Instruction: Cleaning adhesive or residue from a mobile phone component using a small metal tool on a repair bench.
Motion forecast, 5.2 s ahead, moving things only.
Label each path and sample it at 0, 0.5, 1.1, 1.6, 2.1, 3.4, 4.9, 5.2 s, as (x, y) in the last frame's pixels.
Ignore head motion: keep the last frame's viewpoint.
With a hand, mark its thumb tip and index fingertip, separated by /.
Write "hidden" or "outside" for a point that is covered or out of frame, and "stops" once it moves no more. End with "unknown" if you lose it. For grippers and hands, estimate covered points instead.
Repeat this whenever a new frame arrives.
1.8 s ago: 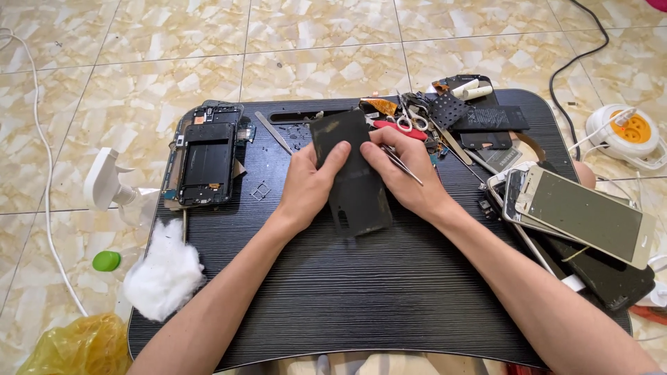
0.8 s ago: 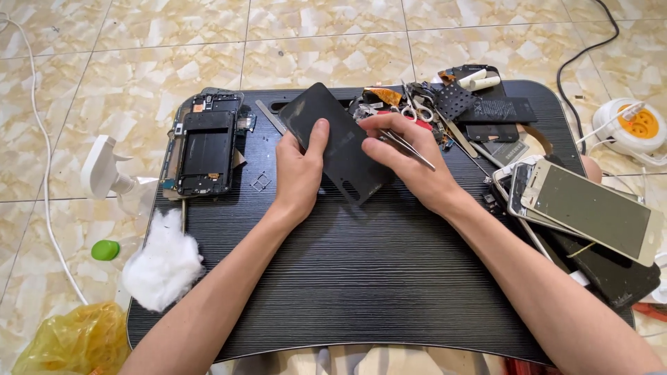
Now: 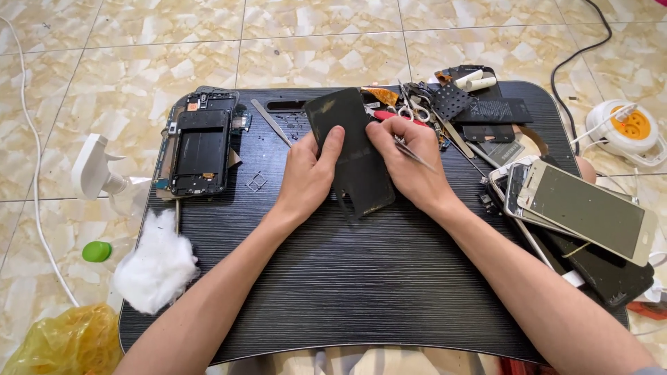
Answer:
black phone back cover: (350, 153) (329, 139) (322, 128) (320, 127) (312, 122) (313, 123) (323, 118) (319, 117)
metal tweezers: (409, 152) (421, 149) (388, 151) (378, 160) (372, 166) (376, 157) (374, 171) (379, 163)
left hand: (338, 126)/(346, 149) (288, 113)/(322, 109) (285, 115)/(313, 111) (287, 117)/(314, 111) (271, 112)/(292, 109) (276, 114)/(298, 114) (296, 121)/(313, 120) (289, 118)/(308, 119)
right hand: (370, 121)/(371, 141) (390, 128)/(390, 115) (355, 140)/(351, 131) (343, 153)/(352, 150) (337, 161)/(346, 160) (339, 160)/(346, 150) (346, 156)/(346, 158) (347, 145)/(349, 146)

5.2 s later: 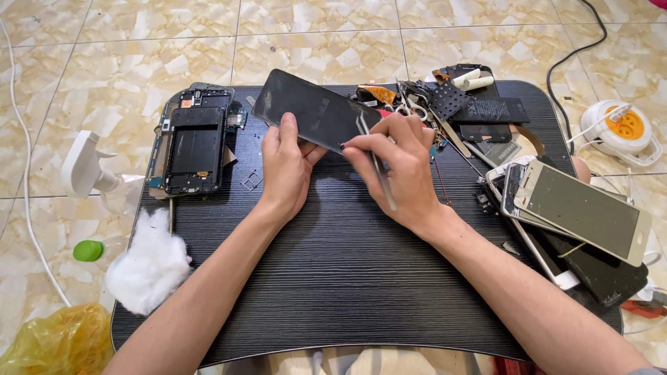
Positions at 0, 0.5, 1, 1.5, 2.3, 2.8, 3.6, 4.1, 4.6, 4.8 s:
black phone back cover: (316, 116) (327, 120) (312, 110) (324, 124) (325, 126) (318, 122) (324, 126) (319, 123) (326, 125) (318, 121)
metal tweezers: (376, 161) (366, 166) (394, 147) (394, 135) (399, 134) (396, 147) (378, 149) (386, 147) (378, 151) (394, 147)
left hand: (286, 116)/(305, 118) (300, 123)/(321, 124) (294, 120)/(307, 116) (331, 139)/(326, 121) (334, 142)/(334, 123) (330, 137)/(329, 122) (334, 141)/(330, 120) (329, 141)/(327, 123) (334, 141)/(331, 121) (328, 134)/(328, 118)
right hand: (344, 144)/(346, 145) (344, 145)/(344, 149) (368, 124)/(369, 130) (347, 139)/(380, 101) (374, 136)/(380, 98) (374, 127)/(359, 134) (360, 149)/(355, 139) (364, 142)/(362, 136) (359, 150)/(355, 139) (370, 135)/(368, 119)

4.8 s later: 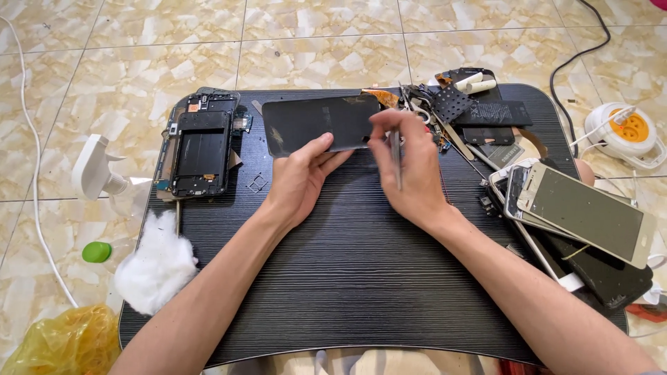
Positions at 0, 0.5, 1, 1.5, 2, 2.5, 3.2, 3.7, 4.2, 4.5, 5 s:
black phone back cover: (321, 124) (324, 121) (319, 119) (328, 125) (342, 137) (362, 150) (365, 153) (369, 161) (361, 167) (363, 172) (348, 160)
metal tweezers: (396, 149) (407, 138) (418, 134) (414, 139) (404, 140) (415, 140) (431, 133) (417, 139) (416, 137) (409, 144) (436, 145)
left hand: (331, 137)/(331, 121) (340, 137)/(333, 126) (331, 134)/(328, 130) (339, 139)/(334, 132) (351, 152)/(346, 147) (359, 169)/(357, 159) (364, 175)/(364, 168) (365, 183)/(369, 171) (357, 162)/(361, 142) (358, 169)/(362, 143) (348, 148)/(353, 128)
right hand: (373, 137)/(371, 121) (378, 134)/(384, 113) (401, 126)/(393, 114) (386, 125)/(392, 116) (364, 140)/(387, 118) (380, 127)/(398, 115) (416, 118)/(423, 109) (399, 122)/(406, 118) (387, 132)/(406, 117) (395, 138)/(401, 124) (429, 107)/(395, 115)

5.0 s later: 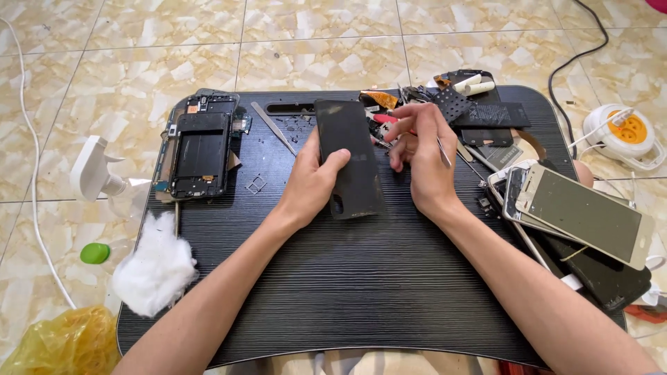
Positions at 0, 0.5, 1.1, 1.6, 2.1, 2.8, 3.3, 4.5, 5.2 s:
metal tweezers: (438, 144) (402, 147) (401, 149) (400, 149) (398, 152) (408, 145) (409, 149) (403, 150) (399, 153)
left hand: (349, 147)/(354, 127) (347, 150)/(349, 122) (347, 153)/(351, 123) (346, 155)/(351, 124) (344, 157)/(353, 123) (346, 157)/(353, 129) (345, 159)/(352, 126) (345, 157)/(353, 123) (350, 150)/(342, 117)
right hand: (430, 106)/(396, 114) (379, 135)/(383, 126) (382, 135)/(381, 128) (380, 136)/(379, 128) (377, 139)/(375, 132) (383, 136)/(386, 127) (385, 138)/(386, 131) (382, 142)/(381, 136) (372, 140)/(376, 138)

